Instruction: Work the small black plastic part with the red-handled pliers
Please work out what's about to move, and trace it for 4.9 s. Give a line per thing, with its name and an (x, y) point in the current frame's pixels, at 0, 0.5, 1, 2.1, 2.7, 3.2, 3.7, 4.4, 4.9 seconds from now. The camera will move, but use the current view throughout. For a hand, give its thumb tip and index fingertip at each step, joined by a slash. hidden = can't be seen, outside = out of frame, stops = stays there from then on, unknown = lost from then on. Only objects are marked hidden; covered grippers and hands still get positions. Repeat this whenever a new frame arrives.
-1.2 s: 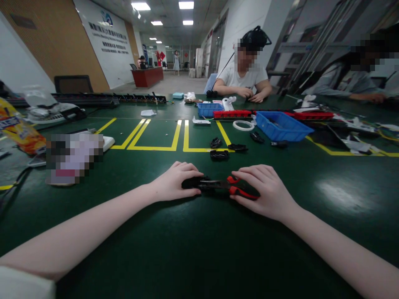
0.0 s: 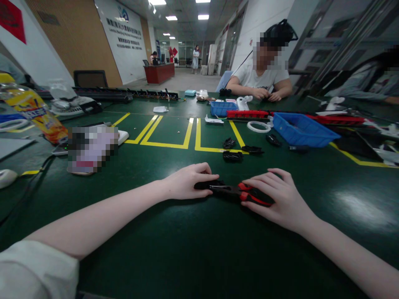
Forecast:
red-handled needle-nose pliers: (242, 193) (245, 193) (248, 191) (249, 197) (248, 196) (242, 199) (243, 198) (245, 196) (248, 192)
small black plastic part: (209, 186) (209, 188) (211, 191) (208, 195) (206, 195) (205, 194) (203, 198) (206, 197) (205, 194)
left hand: (210, 192)/(221, 178) (212, 193)/(218, 182) (213, 210)/(207, 184) (210, 211)/(224, 181) (212, 216)/(219, 185) (211, 215)/(222, 181) (203, 208)/(225, 185) (208, 208)/(224, 190) (209, 207)/(223, 180)
right hand: (245, 201)/(243, 184) (248, 198)/(245, 181) (253, 194)/(249, 176) (254, 198)/(249, 181) (251, 201)/(245, 180) (247, 204)/(244, 188) (247, 204)/(245, 187) (249, 203)/(245, 184) (253, 200)/(249, 181)

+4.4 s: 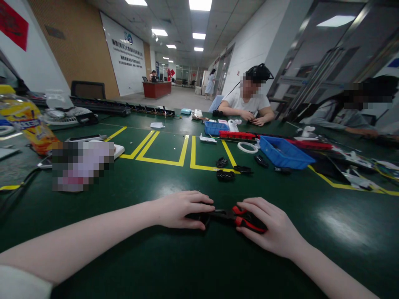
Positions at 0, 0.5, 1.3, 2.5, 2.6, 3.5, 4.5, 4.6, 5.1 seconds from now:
red-handled needle-nose pliers: (237, 217) (240, 213) (237, 217) (235, 218) (235, 219) (236, 218) (242, 209) (239, 211) (235, 215)
left hand: (202, 230)/(217, 210) (203, 229)/(217, 201) (202, 226)/(212, 209) (200, 227)/(210, 210) (201, 227)/(210, 210) (201, 227)/(210, 210) (201, 226)/(210, 210) (200, 226)/(209, 210) (201, 227)/(212, 207)
right hand: (241, 224)/(237, 205) (244, 221)/(241, 202) (241, 225)/(237, 209) (238, 227)/(235, 212) (240, 226)/(236, 211) (241, 223)/(239, 206) (245, 216)/(243, 197) (242, 218)/(241, 198) (238, 223)/(236, 206)

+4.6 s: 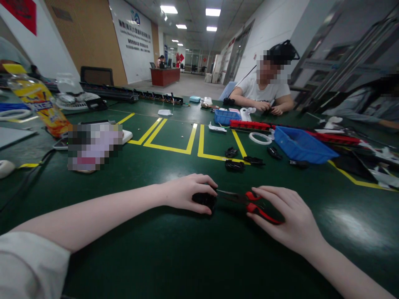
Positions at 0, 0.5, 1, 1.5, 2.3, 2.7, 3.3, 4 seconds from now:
red-handled needle-nose pliers: (249, 202) (245, 205) (246, 206) (246, 208) (244, 208) (244, 208) (245, 206) (247, 207)
left hand: (208, 213)/(218, 198) (208, 213)/(221, 196) (208, 213)/(217, 200) (207, 213)/(219, 201) (207, 205)/(222, 190) (208, 206)/(219, 193) stops
right hand: (253, 208)/(252, 189) (247, 213)/(247, 196) (249, 215)/(248, 197) (250, 214)/(249, 198) (248, 213)/(248, 197) (248, 216)/(246, 198) (247, 215)/(245, 195) (250, 216)/(246, 196)

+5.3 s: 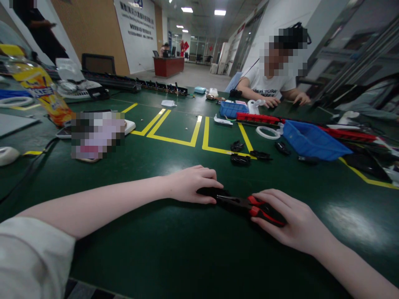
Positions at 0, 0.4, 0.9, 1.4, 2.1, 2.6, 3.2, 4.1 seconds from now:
left hand: (213, 201)/(224, 190) (213, 199)/(224, 187) (213, 200)/(224, 187) (213, 199)/(223, 188) (212, 197)/(221, 194) (211, 197)/(219, 194) (212, 198)/(221, 194) (211, 198)/(215, 196)

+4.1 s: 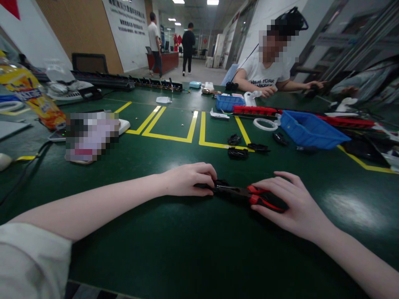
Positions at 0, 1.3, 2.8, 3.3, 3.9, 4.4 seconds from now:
small black plastic part: (213, 187) (211, 186) (220, 195) (219, 198) (220, 200) (220, 203)
left hand: (208, 193)/(212, 191) (208, 191)/(214, 191) (215, 194)/(215, 194) (208, 199)/(208, 196) (211, 197)/(208, 195) (217, 208)/(212, 197)
right hand: (254, 205)/(252, 188) (252, 205)/(250, 188) (260, 203)/(252, 181) stops

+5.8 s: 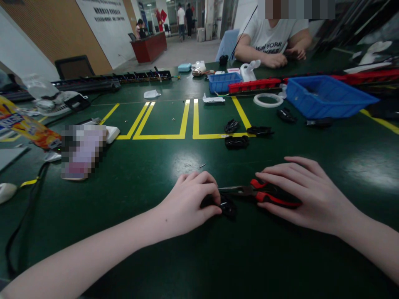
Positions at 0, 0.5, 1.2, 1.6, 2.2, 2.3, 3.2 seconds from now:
red-handled needle-nose pliers: (257, 192) (262, 192) (265, 189) (268, 187) (267, 185) (266, 184) (260, 186)
small black plastic part: (224, 205) (222, 201) (223, 192) (224, 189) (226, 189) (223, 188) (207, 172)
left hand: (219, 209)/(218, 205) (220, 201)/(219, 203) (218, 196)/(220, 194) (218, 195)/(219, 189) (224, 188)/(227, 192) (224, 184)/(226, 192) (206, 161)/(215, 173)
right hand: (265, 195)/(255, 176) (269, 196)/(261, 173) (272, 194)/(264, 171) (274, 192)/(267, 168) (274, 191)/(266, 167) (274, 190)/(266, 167) (265, 193)/(259, 172)

